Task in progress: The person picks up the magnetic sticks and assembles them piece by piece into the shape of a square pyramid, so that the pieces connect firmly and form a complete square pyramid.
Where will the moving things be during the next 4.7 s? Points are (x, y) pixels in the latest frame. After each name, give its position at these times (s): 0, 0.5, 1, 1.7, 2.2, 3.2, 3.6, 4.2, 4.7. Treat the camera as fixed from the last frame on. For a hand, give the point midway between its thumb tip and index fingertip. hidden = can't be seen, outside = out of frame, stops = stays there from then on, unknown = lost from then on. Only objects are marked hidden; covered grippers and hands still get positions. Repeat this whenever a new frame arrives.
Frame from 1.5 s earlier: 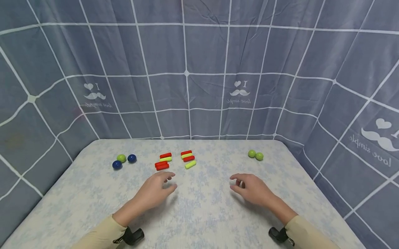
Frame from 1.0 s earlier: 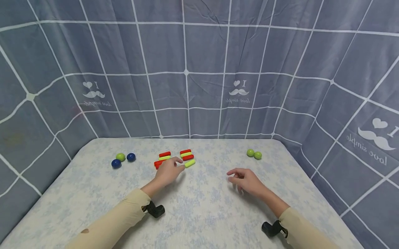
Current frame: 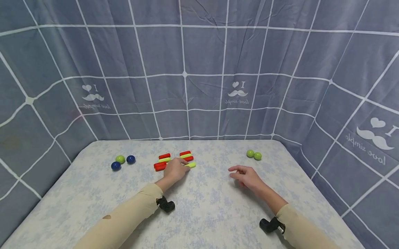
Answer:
lime-yellow magnetic stick: (191, 165) (192, 171) (194, 175) (195, 177) stops
green magnetic ball: (250, 154) (250, 154) (250, 154) (250, 154) (250, 153) (248, 154) (247, 155) (242, 158) (235, 162)
left hand: (187, 167) (189, 173) (191, 176) (192, 179) stops
right hand: (227, 173) (233, 167) (238, 161) (247, 152) (249, 151) (247, 154) (246, 155) (241, 156) (234, 160)

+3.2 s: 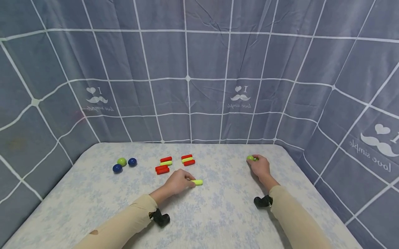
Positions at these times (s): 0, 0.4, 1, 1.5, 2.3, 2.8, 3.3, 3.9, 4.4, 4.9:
green magnetic ball: (250, 158) (249, 159) (245, 162) (237, 167) (226, 175) (221, 178) (217, 180) (213, 181) stops
right hand: (249, 158) (248, 159) (243, 161) (236, 165) (224, 175) (218, 176) (214, 178) (209, 180) stops

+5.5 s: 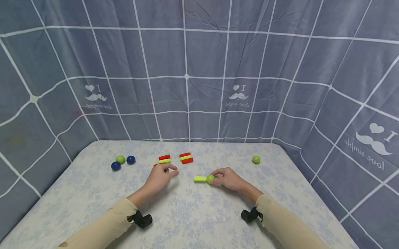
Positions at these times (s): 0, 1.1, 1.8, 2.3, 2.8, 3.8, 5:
blue magnetic ball: (116, 166) (116, 166) (116, 166) (116, 166) (115, 166) (126, 169) (163, 176)
left hand: (176, 172) (132, 163) (109, 162) (109, 165) (110, 167) (122, 169) (160, 176)

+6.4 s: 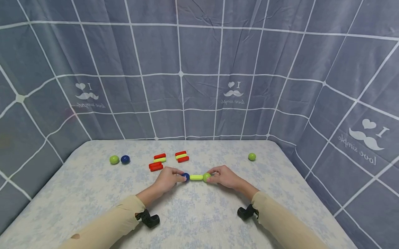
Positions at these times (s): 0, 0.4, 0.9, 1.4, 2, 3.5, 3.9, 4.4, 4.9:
green magnetic ball: (206, 177) (206, 177) (205, 173) (202, 172) stops
blue magnetic ball: (185, 177) (185, 180) (191, 186) (197, 189) (199, 191) (199, 192) (198, 191) (201, 190) (202, 190)
left hand: (184, 177) (184, 180) (189, 188) (195, 193) (195, 189) (154, 167) stops
right hand: (204, 177) (203, 177) (203, 173) (199, 171) stops

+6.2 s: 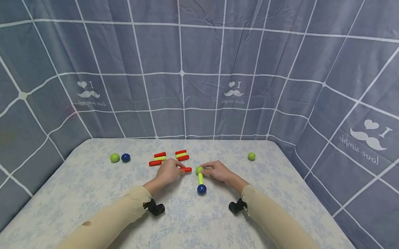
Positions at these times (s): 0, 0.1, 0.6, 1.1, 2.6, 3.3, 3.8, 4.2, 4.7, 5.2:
blue magnetic ball: (126, 158) (126, 158) (126, 158) (126, 158) (126, 158) (126, 158) (126, 157) (129, 158) (138, 160) (151, 166)
left hand: (182, 171) (184, 172) (186, 172) (185, 170) (140, 156) (121, 155) (122, 157) (125, 158) (135, 160) (150, 165)

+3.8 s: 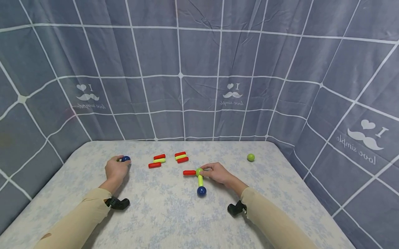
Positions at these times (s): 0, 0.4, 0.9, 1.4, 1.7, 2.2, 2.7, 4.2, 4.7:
green magnetic ball: (199, 172) (199, 172) (200, 172) (200, 172) (199, 172) (200, 172) (199, 172) (200, 174) (204, 180)
blue magnetic ball: (201, 191) (201, 191) (202, 191) (202, 191) (201, 191) (202, 191) (201, 191) (201, 193) (188, 192)
blue magnetic ball: (126, 160) (128, 161) (137, 163) (151, 168) (159, 171) (172, 173) (179, 174) (179, 173) (190, 168)
left hand: (121, 159) (125, 160) (134, 162) (150, 167) (158, 170) (171, 172) (178, 174) (199, 196) (188, 195)
right hand: (197, 172) (197, 172) (197, 172) (197, 172) (197, 172) (197, 172) (197, 172) (197, 174) (203, 182)

